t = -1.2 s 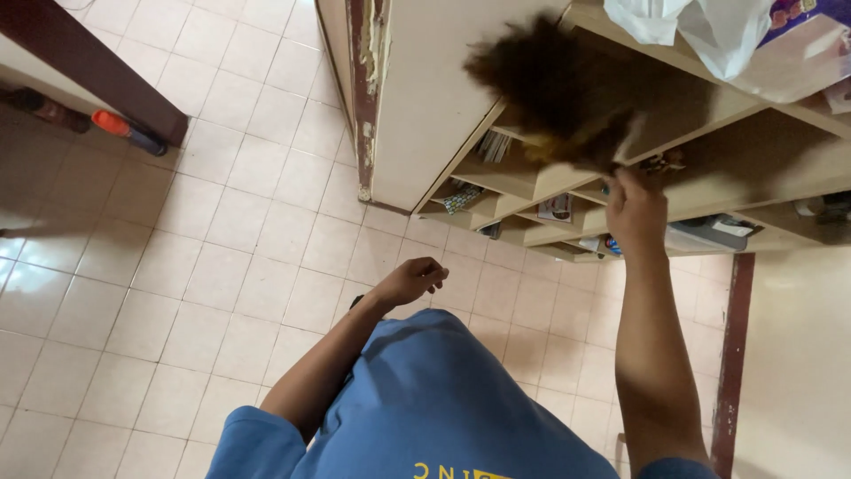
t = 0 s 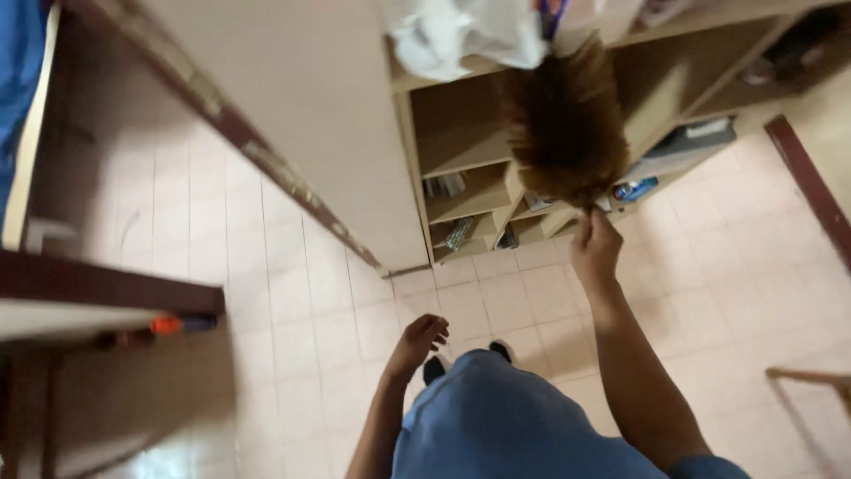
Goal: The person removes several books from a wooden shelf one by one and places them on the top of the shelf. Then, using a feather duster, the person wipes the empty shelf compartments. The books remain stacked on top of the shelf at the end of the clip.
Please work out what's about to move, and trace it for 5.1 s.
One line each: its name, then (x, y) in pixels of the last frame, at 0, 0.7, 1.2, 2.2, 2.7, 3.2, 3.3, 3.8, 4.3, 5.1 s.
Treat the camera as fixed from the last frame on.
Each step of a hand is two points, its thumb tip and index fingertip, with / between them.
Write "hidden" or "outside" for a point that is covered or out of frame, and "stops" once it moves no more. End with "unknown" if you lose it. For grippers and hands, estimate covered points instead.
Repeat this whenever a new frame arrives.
brown feather duster: (566, 130) (530, 177) (509, 140) (514, 131) (475, 159) (529, 181) (488, 188) (489, 178) (513, 187) (524, 295)
left hand: (443, 320)/(447, 325) (447, 318)/(451, 323) (439, 323)/(444, 329) (383, 339)/(393, 344) (383, 351)/(392, 356) (405, 343)/(412, 350) (408, 343)/(414, 351) (422, 363)/(425, 369) (470, 370)/(474, 374) (461, 341)/(460, 328)
right hand: (584, 211)/(580, 216) (565, 238)/(562, 240) (523, 200)/(521, 196) (520, 182)/(521, 184) (495, 202)/(493, 202) (525, 247)/(527, 239) (513, 252)/(510, 243) (522, 242)/(521, 239) (553, 252)/(546, 244) (590, 355)/(580, 344)

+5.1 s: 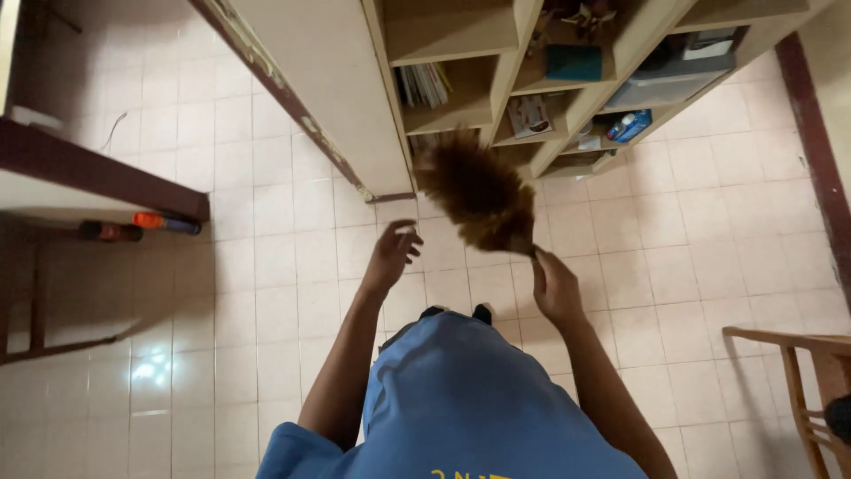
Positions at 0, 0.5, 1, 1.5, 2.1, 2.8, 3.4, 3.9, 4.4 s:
brown feather duster: (481, 197) (466, 298) (587, 389) outside outside outside outside outside hidden
left hand: (411, 234)/(414, 224) (450, 243)/(449, 247) (519, 303)/(514, 301) (608, 417)/(601, 410) (616, 434)/(606, 423) (628, 397)/(619, 387) (629, 441)/(620, 434) (530, 353)/(523, 348) (428, 305)/(426, 302)
right hand: (535, 258)/(527, 248) (503, 347)/(506, 344) (567, 454)/(569, 451) outside outside outside outside outside (599, 347)/(597, 348)

